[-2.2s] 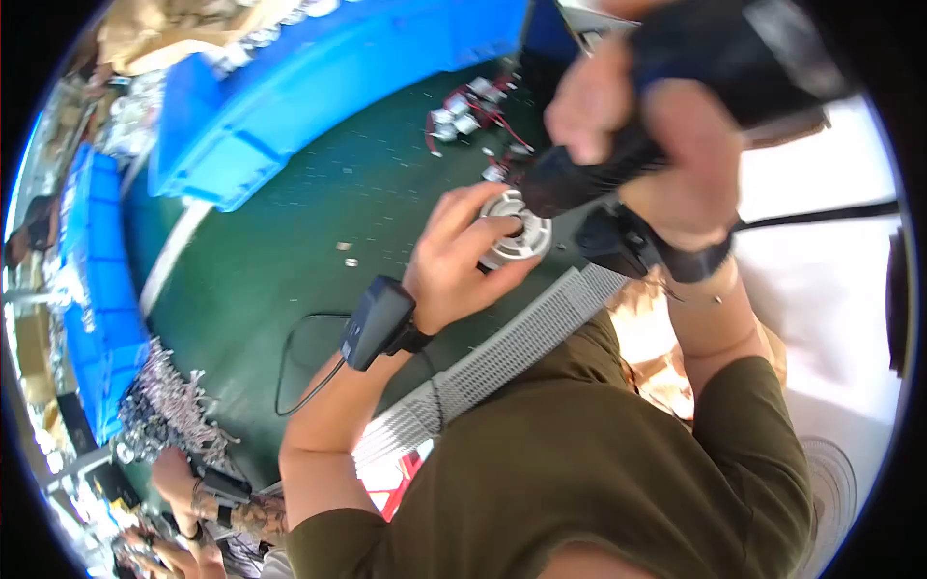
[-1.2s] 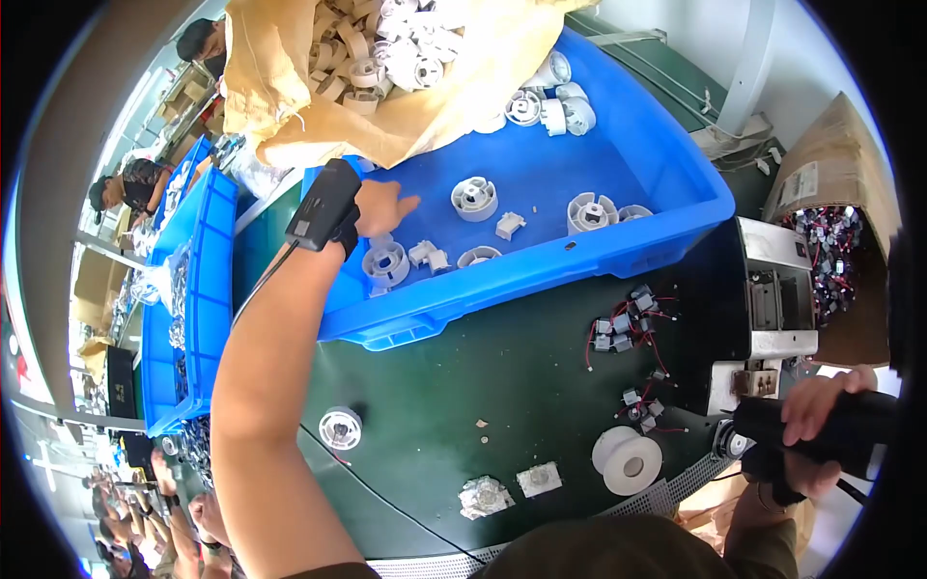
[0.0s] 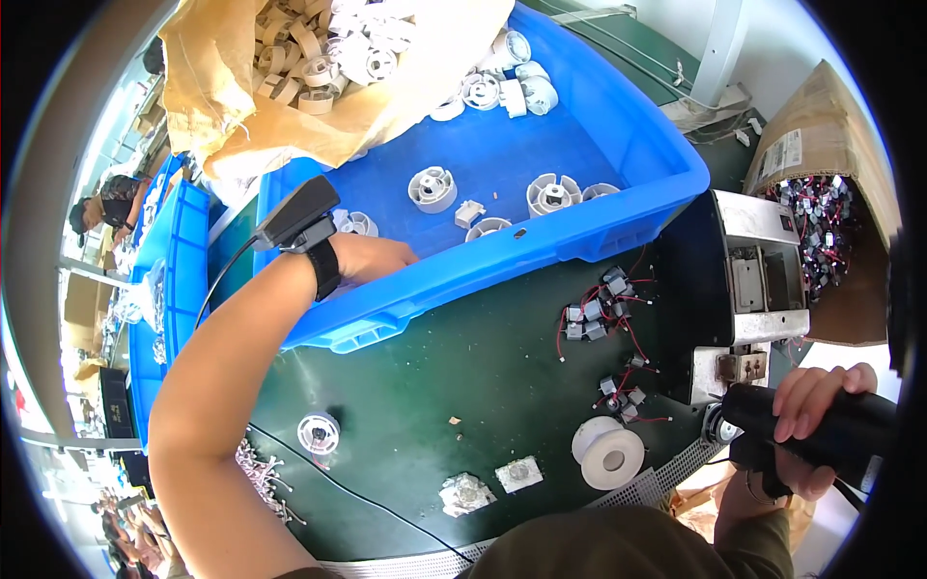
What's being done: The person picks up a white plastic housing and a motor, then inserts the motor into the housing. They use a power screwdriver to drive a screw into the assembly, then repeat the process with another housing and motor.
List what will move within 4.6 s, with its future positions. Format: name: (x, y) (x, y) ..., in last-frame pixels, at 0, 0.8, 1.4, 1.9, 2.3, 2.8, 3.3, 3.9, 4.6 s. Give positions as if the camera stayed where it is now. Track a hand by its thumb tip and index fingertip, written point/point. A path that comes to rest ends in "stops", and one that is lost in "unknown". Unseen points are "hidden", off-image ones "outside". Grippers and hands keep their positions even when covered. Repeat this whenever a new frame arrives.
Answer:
black power screwdriver: (811, 423) (808, 437) (805, 437) (810, 428) (813, 421) (807, 431) (806, 377) (810, 402) (833, 456)
bunch of small white plastic parts: hidden (368, 216) hidden hidden hidden (218, 298) (276, 496) (298, 492) hidden
left hand: (424, 292)/(417, 294) (393, 178)/(391, 200) (376, 269)/(359, 264) (398, 296)/(389, 290) (395, 289)/(386, 289) (208, 277)/(223, 259) (267, 484)/(273, 481) (259, 488)/(272, 488) (340, 256)/(332, 213)
right hand: (775, 517)/(849, 375) (787, 514)/(851, 361) (783, 515)/(851, 355) unknown

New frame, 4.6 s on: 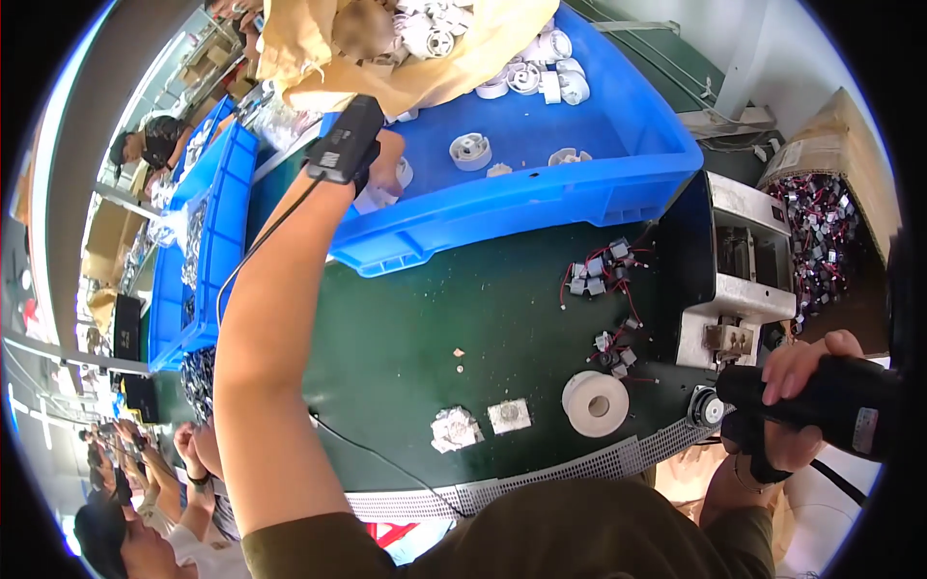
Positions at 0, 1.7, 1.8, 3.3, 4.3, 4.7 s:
black power screwdriver: (811, 398) (514, 138) (514, 138) (514, 138) (797, 343) (784, 326)
round white plastic housing: (397, 175) (546, 331) (545, 331) (600, 379) (570, 373) (564, 376)
small motor with red and black wires: hidden hidden hidden (602, 402) (585, 385) (581, 387)
left hand: (386, 195)/(385, 160) (558, 374)/(528, 314) (558, 375)/(529, 314) (597, 417)/(597, 366) (572, 406)/(591, 389) (569, 408)/(589, 389)
right hand: (796, 459)/(839, 319) (588, 265)/(591, 254) (592, 265)/(593, 252) (611, 413)/(613, 384) (809, 344)/(838, 313) (789, 323)/(817, 285)

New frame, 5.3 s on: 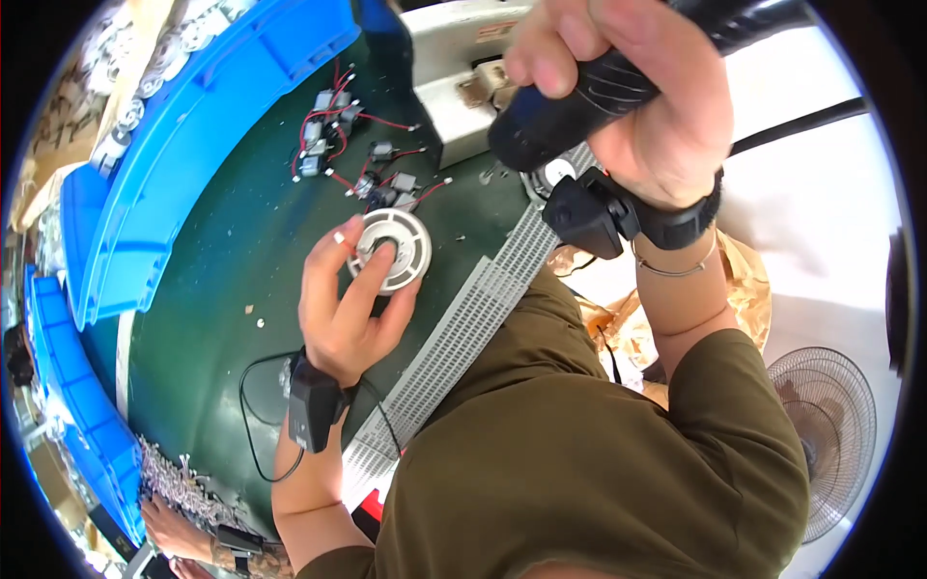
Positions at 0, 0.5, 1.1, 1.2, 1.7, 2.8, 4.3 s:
black power screwdriver: (623, 75) (508, 74) (523, 91) (525, 96) (532, 103) (511, 100) (547, 42)
left hand: (398, 278)/(385, 249) (408, 277)/(391, 244) (406, 258)/(398, 236) (402, 257)/(397, 241) (411, 261)/(403, 239) (417, 275)/(392, 242) (373, 250)/(377, 237)
right hand: (552, 60)/outside (314, 139)/outside (274, 129)/outside (260, 137)/outside (299, 151)/(293, 26) (302, 176)/(261, 31) outside

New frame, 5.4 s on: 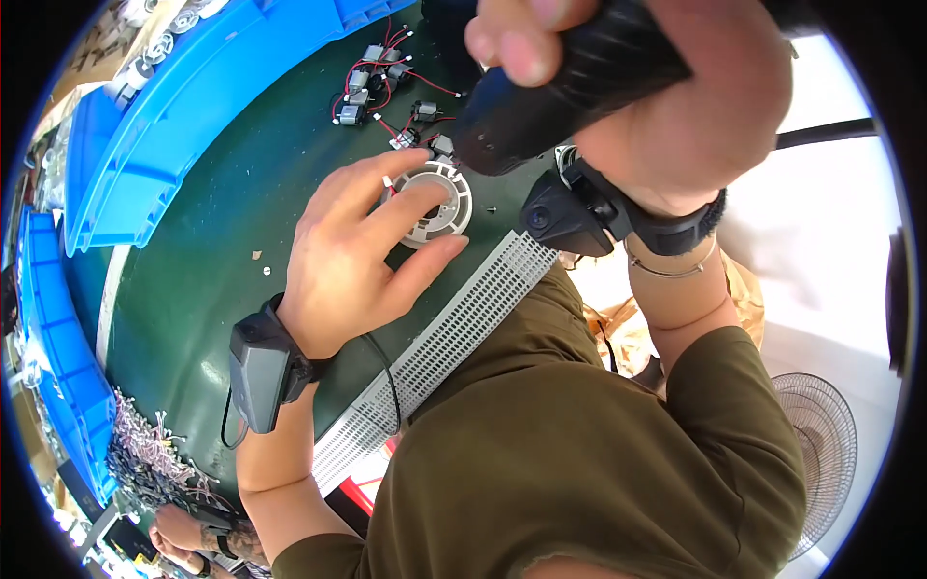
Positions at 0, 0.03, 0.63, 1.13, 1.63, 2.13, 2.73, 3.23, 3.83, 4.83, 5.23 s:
black power screwdriver: (601, 65) (625, 64) (568, 83) (552, 80) (552, 73) (543, 67) (778, 94) (757, 28) hidden hidden hidden
round white plastic housing: (432, 203) (439, 199) (430, 205) (433, 203) (436, 205) (441, 205) (135, 218) (149, 387) (154, 416) stops
small motor with red and black wires: hidden hidden (429, 204) (429, 203) (431, 204) (433, 206) (143, 210) hidden hidden (147, 424) (147, 424)
round white plastic housing: hidden hidden hidden hidden hidden hidden hidden hidden hidden (243, 215) (296, 207)
left hand: (440, 242)/(436, 202) (441, 239)/(439, 202) (441, 243)/(426, 176) (442, 239)/(428, 190) (446, 241)/(431, 192) (451, 238)/(431, 178) (188, 271)/(154, 223) (170, 399)/(149, 381) (104, 171)/(92, 159) (162, 210)/(224, 132) (222, 200)/(291, 151)
right hand: outside outside/(486, 2) (538, 9)/outside outside (416, 73)/(433, 31) (400, 92)/(409, 43) (833, 102)/(770, 77) (770, 86)/outside (790, 88)/outside (439, 155)/(421, 151) (417, 151)/(413, 139)

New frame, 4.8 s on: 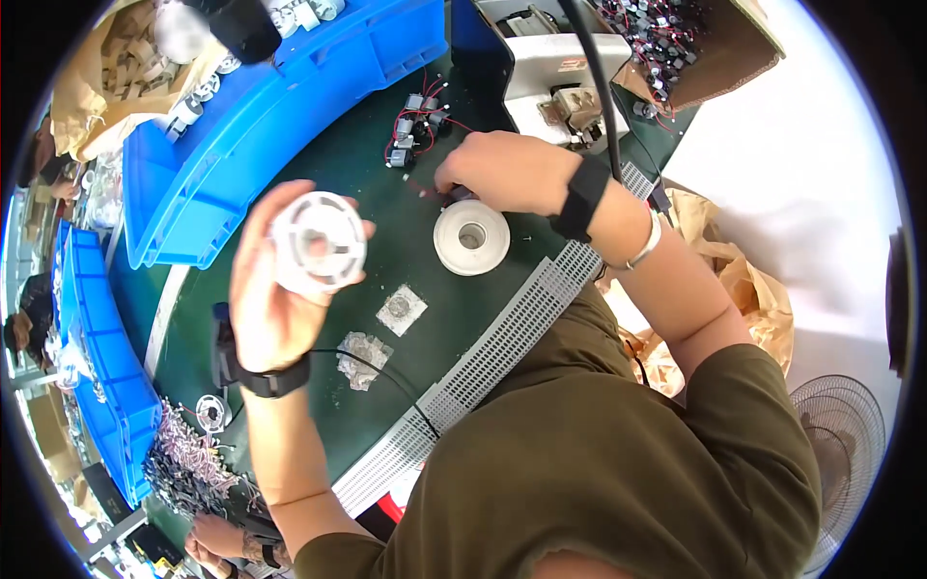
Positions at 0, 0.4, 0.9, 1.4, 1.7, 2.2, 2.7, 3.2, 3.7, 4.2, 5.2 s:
black power screwdriver: (236, 22) (236, 22) (236, 22) (236, 22) (236, 22) (236, 22) (236, 22) outside (663, 91) (635, 82) (638, 92)
round white plastic housing: (319, 243) (361, 239) (392, 238) (474, 231) (468, 228) (471, 240) (472, 234) (482, 232) (455, 236) stops
small motor with red and black wires: hidden (437, 165) (450, 123) (477, 174) (481, 219) (489, 236) (469, 231) (481, 231) (454, 237) stops
left hand: (250, 234)/(297, 173) (297, 230)/(354, 191) (341, 234)/(380, 194) (482, 271)/(445, 198) (474, 267)/(440, 197) (480, 272)/(468, 194) (485, 278)/(459, 173) (482, 265)/(480, 235) (456, 268)/(455, 234) stops
right hand: (478, 193)/(462, 190) (458, 190)/(454, 180) (450, 136)/(440, 121) (499, 196)/(480, 163) (506, 225)/(484, 199) (501, 244)/(487, 234) (514, 228)/(476, 216) unknown

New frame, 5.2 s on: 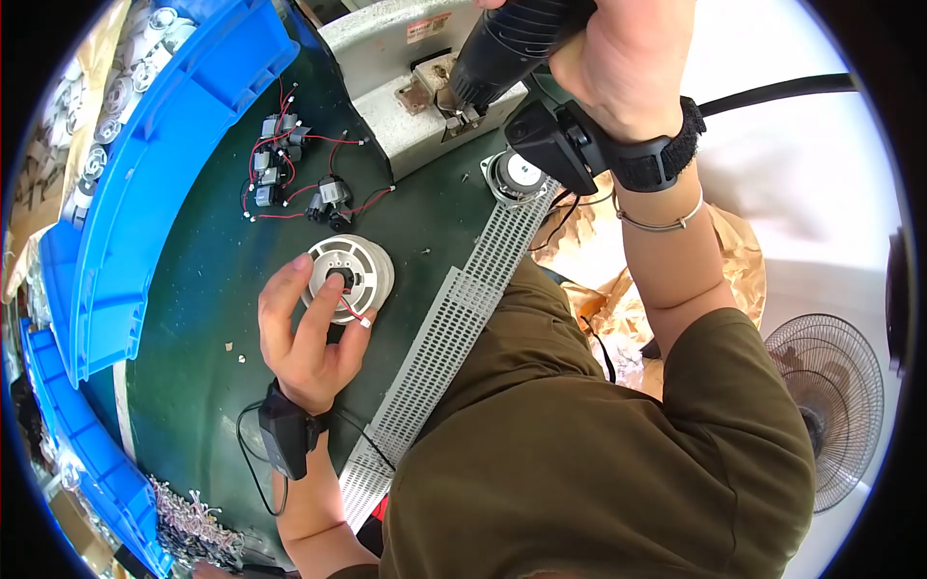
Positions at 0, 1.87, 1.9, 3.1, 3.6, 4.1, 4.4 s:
black power screwdriver: (519, 39) (376, 121) (371, 120) (358, 133) (348, 143) (384, 101) (307, 71)
round white plastic housing: (343, 276) (355, 265) (355, 266) hidden (361, 261) (363, 270) (184, 323)
small motor with red and black wires: (340, 278) (354, 267) (354, 268) hidden (358, 264) (361, 266) (180, 328)
left hand: (355, 309)/(335, 278) (378, 297)/(355, 275) (379, 297)/(356, 275) unknown
right hand: outside (208, 39)/(147, 47) (188, 127)/(138, 60) (142, 161)/(129, 122) (140, 57)/(139, 133) (165, 238)/(139, 139) unknown

